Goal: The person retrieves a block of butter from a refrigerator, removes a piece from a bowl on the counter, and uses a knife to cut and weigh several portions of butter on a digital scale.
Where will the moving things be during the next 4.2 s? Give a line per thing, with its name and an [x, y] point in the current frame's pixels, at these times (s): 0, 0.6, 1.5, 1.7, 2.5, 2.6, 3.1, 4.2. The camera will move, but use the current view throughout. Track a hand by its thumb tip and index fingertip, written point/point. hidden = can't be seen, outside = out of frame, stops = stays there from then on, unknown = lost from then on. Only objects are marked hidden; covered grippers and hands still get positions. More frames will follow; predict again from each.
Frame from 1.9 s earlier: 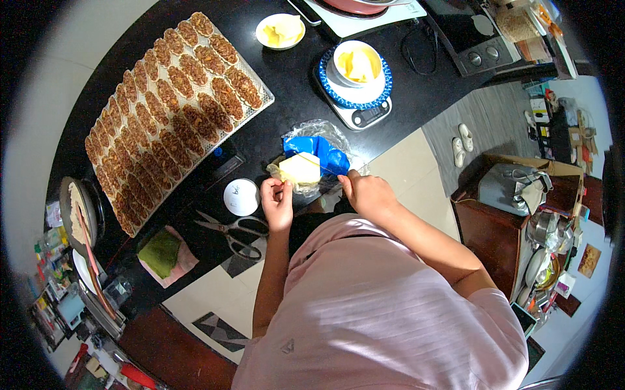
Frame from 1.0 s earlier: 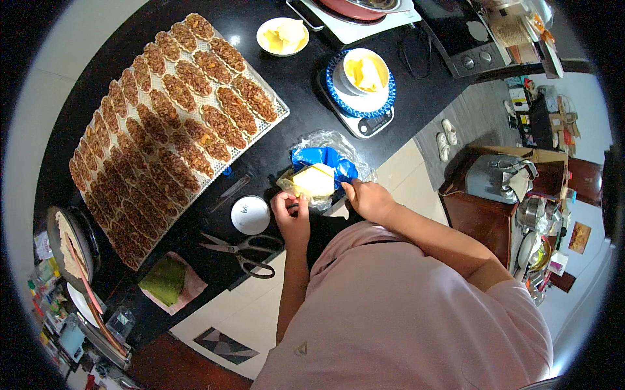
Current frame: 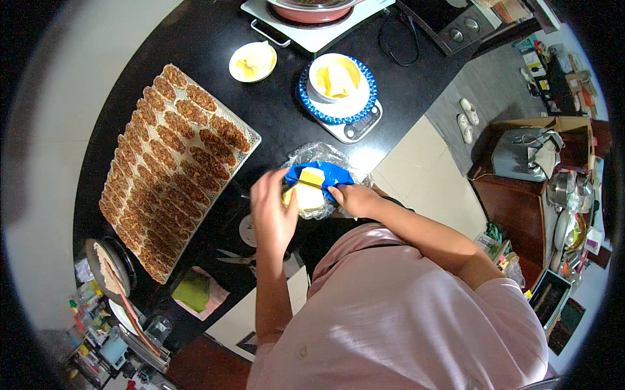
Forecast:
yellow-handled knife: [322, 188] [347, 141] [360, 148] [347, 167] [326, 187] [327, 187] [327, 183] [322, 173]
butter slice: [311, 176] [337, 124] [339, 67] stops
left hand: [294, 191]/[286, 175] [339, 129]/[334, 117] [297, 155]/[290, 140] [292, 211]/[264, 199] [302, 203]/[289, 200] [303, 203]/[290, 200] [306, 203]/[292, 202] [307, 174]/[302, 168]
right hand: [330, 191]/[341, 198] [354, 148]/[365, 152] [380, 155]/[386, 166] [362, 173]/[370, 180] [337, 192]/[356, 188] [338, 191]/[356, 187] [335, 186]/[353, 183] [327, 176]/[345, 174]

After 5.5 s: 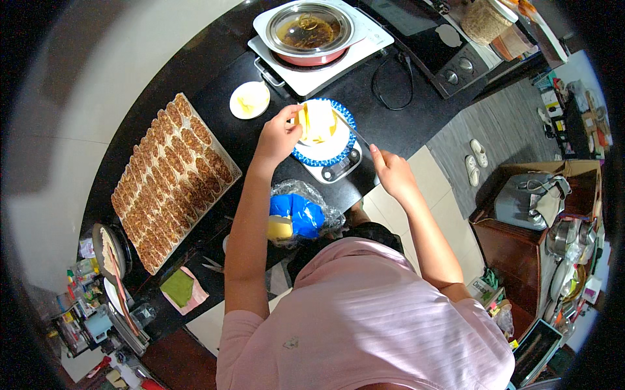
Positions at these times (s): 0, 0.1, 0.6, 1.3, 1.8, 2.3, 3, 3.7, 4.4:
yellow-handled knife: [364, 140] [363, 138] [334, 196] [308, 236] [306, 233] [304, 232] [303, 231] [299, 226] [330, 202]
butter slice: hidden hidden hidden hidden hidden hidden [296, 222] [295, 213] [317, 116]
left hand: [300, 123]/[300, 108] [295, 125]/[293, 110] [270, 229]/[253, 213] [282, 238]/[267, 230] [274, 234]/[269, 231] [274, 234]/[269, 231] [273, 237]/[266, 232] [295, 218]/[296, 209] [318, 114]/[309, 103]
right hand: [373, 148]/[377, 165] [374, 147]/[379, 166] [347, 202]/[356, 211] [314, 242]/[329, 247] [310, 241]/[325, 248] [308, 237]/[322, 248] [303, 236]/[318, 244] [304, 230]/[315, 241] [339, 209]/[346, 216]

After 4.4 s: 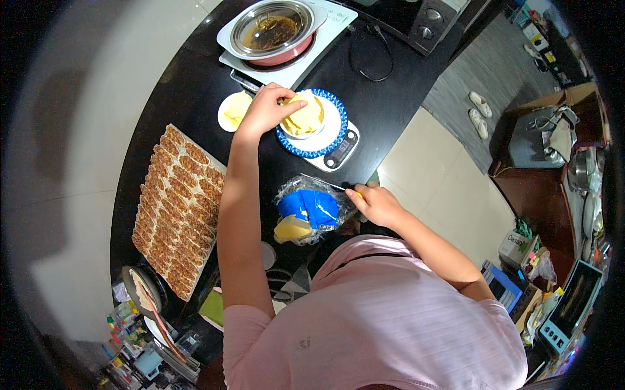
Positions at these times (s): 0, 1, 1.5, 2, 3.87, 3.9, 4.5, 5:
yellow-handled knife: [340, 188] [348, 175] [333, 209] [321, 219] [327, 128] [329, 126] [345, 186] [322, 193]
butter slice: hidden hidden hidden hidden [296, 118] [297, 117] [303, 107] [303, 107]
left hand: [303, 105]/[293, 98] [261, 194]/[249, 182] [285, 246]/[281, 246] [293, 232]/[292, 237] [302, 113]/[294, 109] [301, 110]/[293, 105] [268, 176]/[260, 162] [280, 257]/[274, 248]
right hand: [349, 193]/[360, 199] [362, 179]/[373, 183] [341, 209]/[357, 208] [327, 221]/[347, 222] [339, 134]/[360, 133] [341, 133]/[361, 132] [354, 191]/[366, 182] [330, 198]/[337, 190]

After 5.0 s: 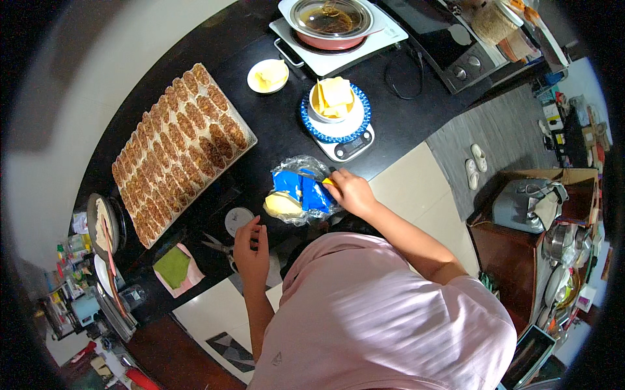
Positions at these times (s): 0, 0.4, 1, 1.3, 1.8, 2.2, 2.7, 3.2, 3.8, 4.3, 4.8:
yellow-handled knife: [320, 179] [319, 199] [320, 194] [313, 194] [314, 194] [340, 163] [377, 119] [395, 115] [381, 109] [363, 93] [359, 89]
small butter scrap: hidden hidden hidden hidden [285, 190] [304, 145] [319, 93] hidden hidden hidden hidden
left hand: [263, 229]/[259, 218] [269, 221]/[254, 208] [283, 191]/[277, 185] [280, 185]/[279, 183] [280, 189]/[275, 185] [306, 151]/[295, 151] [329, 94]/[319, 89] [306, 105]/[301, 101] [254, 224]/[254, 222] [271, 234]/[271, 232] [279, 235]/[276, 234]
right hand: [327, 186]/[336, 181] [337, 203]/[347, 207] [337, 196]/[344, 200] [328, 193]/[332, 191] [327, 193]/[337, 197] [353, 164]/[362, 173] [397, 124]/[401, 140] [403, 133]/[401, 149] [371, 120]/[365, 121] [353, 109]/[350, 108] [349, 107]/[349, 111]

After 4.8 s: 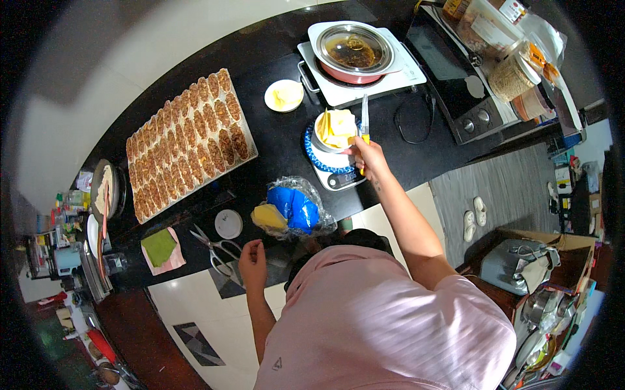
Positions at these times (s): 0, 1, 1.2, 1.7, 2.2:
yellow-handled knife: [365, 125] [449, 165] [447, 162] [365, 187] [313, 191]
white bowl of butter slices: [335, 132] [429, 154] stops
butter slice: [341, 124] [434, 151] stops
left hand: [260, 244]/[259, 242] [261, 240]/[247, 233] [262, 238]/[249, 232] [264, 225]/[259, 227] [261, 227]/[261, 225]
right hand: [353, 140]/[352, 144] [437, 167]/[431, 171] [438, 168]/[432, 171] [361, 199]/[361, 206] [331, 207]/[328, 193]

